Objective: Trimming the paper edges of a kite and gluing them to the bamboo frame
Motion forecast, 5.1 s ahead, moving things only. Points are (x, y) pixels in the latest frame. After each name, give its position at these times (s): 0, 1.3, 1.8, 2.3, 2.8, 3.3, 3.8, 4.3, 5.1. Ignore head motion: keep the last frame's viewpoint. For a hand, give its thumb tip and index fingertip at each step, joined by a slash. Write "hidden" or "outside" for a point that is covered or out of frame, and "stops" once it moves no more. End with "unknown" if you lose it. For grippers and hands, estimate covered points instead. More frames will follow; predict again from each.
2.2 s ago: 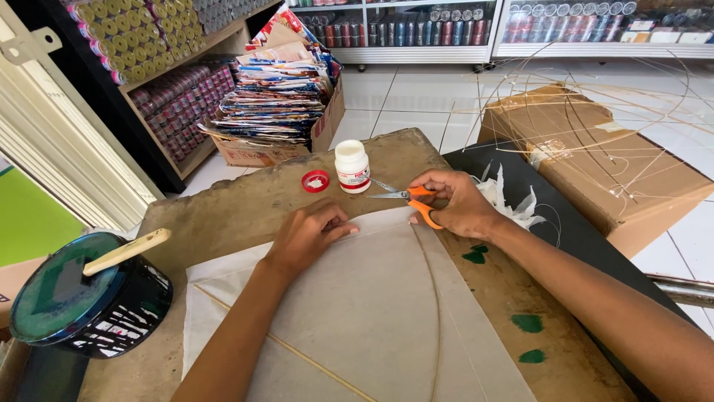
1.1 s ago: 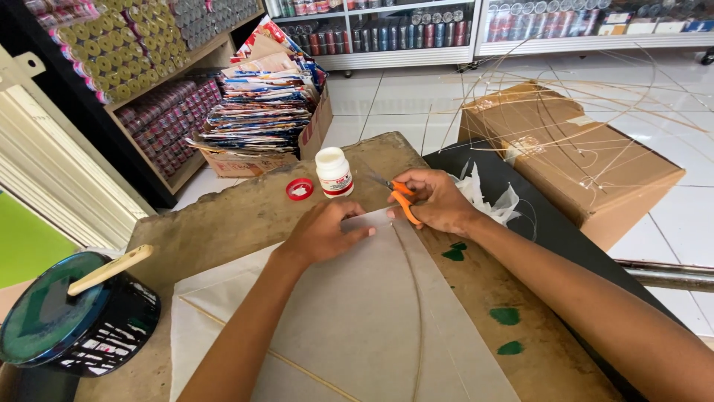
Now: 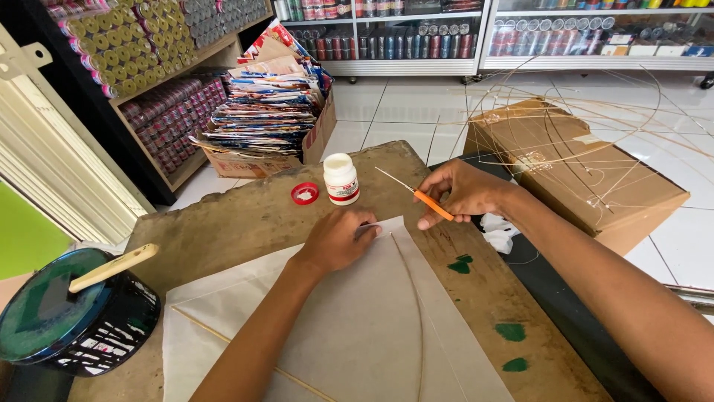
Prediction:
orange-handled scissors: (418, 194) (409, 193) (416, 206) (428, 218) (418, 218) stops
left hand: (373, 231)/(374, 233) (373, 228)/(378, 229) (366, 227)/(370, 230) (365, 226)/(371, 226) (376, 225)/(378, 225) (379, 220)/(381, 223) stops
right hand: (422, 230)/(420, 203) (429, 216)/(415, 199) (434, 232)/(422, 203) (448, 236)/(432, 212) (439, 233)/(417, 211) (438, 236)/(411, 212) stops

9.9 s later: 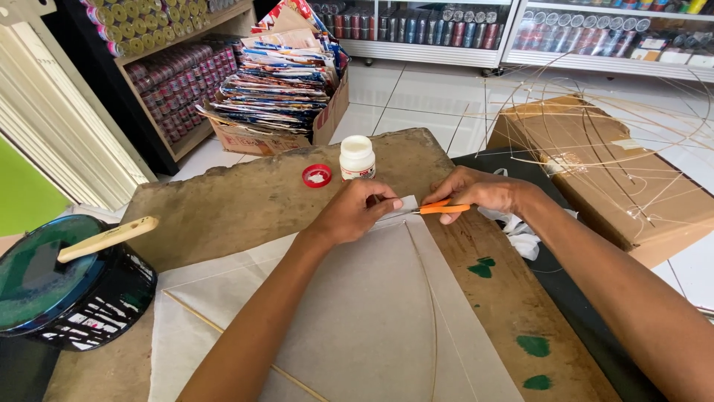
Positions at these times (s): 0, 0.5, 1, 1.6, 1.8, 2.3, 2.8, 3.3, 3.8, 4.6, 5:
left hand: (393, 206)/(397, 212) (394, 202)/(399, 206) (396, 205)/(400, 207) (407, 214)/(404, 213) (409, 215)/(404, 213) (404, 218)/(394, 220) (368, 242)/(360, 231) (371, 232)/(365, 231) (399, 219)/(395, 221) (407, 213)/(403, 219) (408, 213)/(404, 218)

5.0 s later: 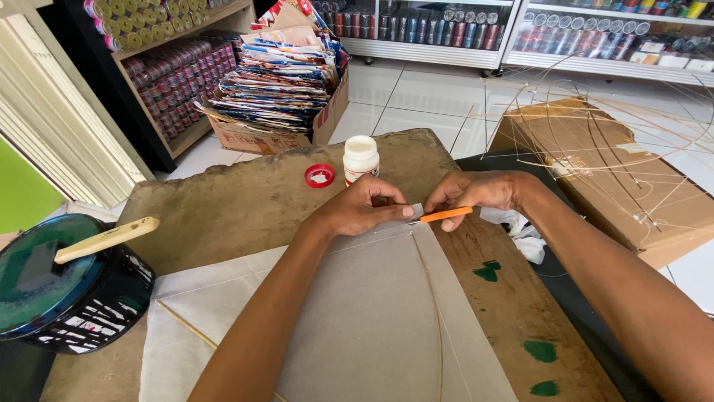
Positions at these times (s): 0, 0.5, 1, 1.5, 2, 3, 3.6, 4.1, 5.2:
orange-handled scissors: (423, 219) (421, 218) (423, 216) (417, 219) (419, 219) (408, 223) stops
right hand: (448, 228)/(422, 224) (449, 228)/(425, 222) (449, 224)/(425, 220) (444, 228)/(420, 222) (448, 227)/(425, 220) (437, 227)/(419, 223) (439, 228)/(423, 225) (436, 230)/(426, 228) (433, 227)/(426, 225)

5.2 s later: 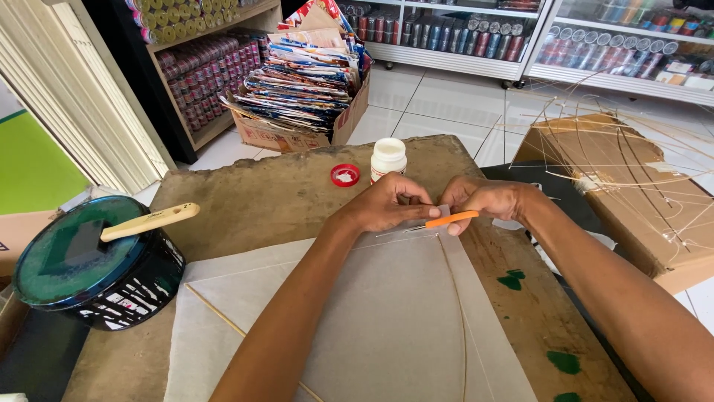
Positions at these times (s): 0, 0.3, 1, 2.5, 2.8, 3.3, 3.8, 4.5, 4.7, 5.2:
orange-handled scissors: (427, 224) (423, 228) (421, 229) (417, 233) (411, 231) (413, 231) (412, 228) (408, 231) stops
left hand: (437, 216)/(432, 221) (436, 217)/(429, 221) (437, 217)/(432, 219) (400, 218)/(401, 224) stops
right hand: (457, 232)/(450, 229) (452, 232)/(457, 230) (451, 233)/(460, 229) (445, 239)/(444, 238) (437, 238)/(439, 235) (443, 239)/(444, 233) (438, 236)/(443, 231) (436, 240)/(441, 234) stops

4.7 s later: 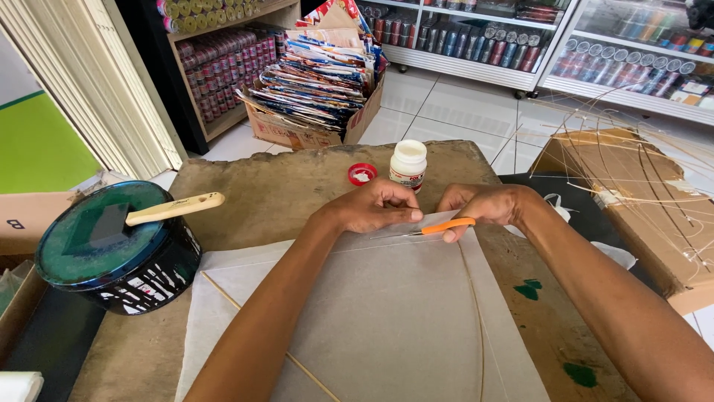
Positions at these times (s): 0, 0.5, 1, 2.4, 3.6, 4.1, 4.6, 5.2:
right hand: (450, 241)/(451, 237) (451, 242)/(452, 238) (453, 242)/(454, 238) (461, 238)/(468, 230) (453, 240)/(455, 234) (449, 243)/(449, 237) (446, 243)/(449, 238) (440, 246)/(442, 241)

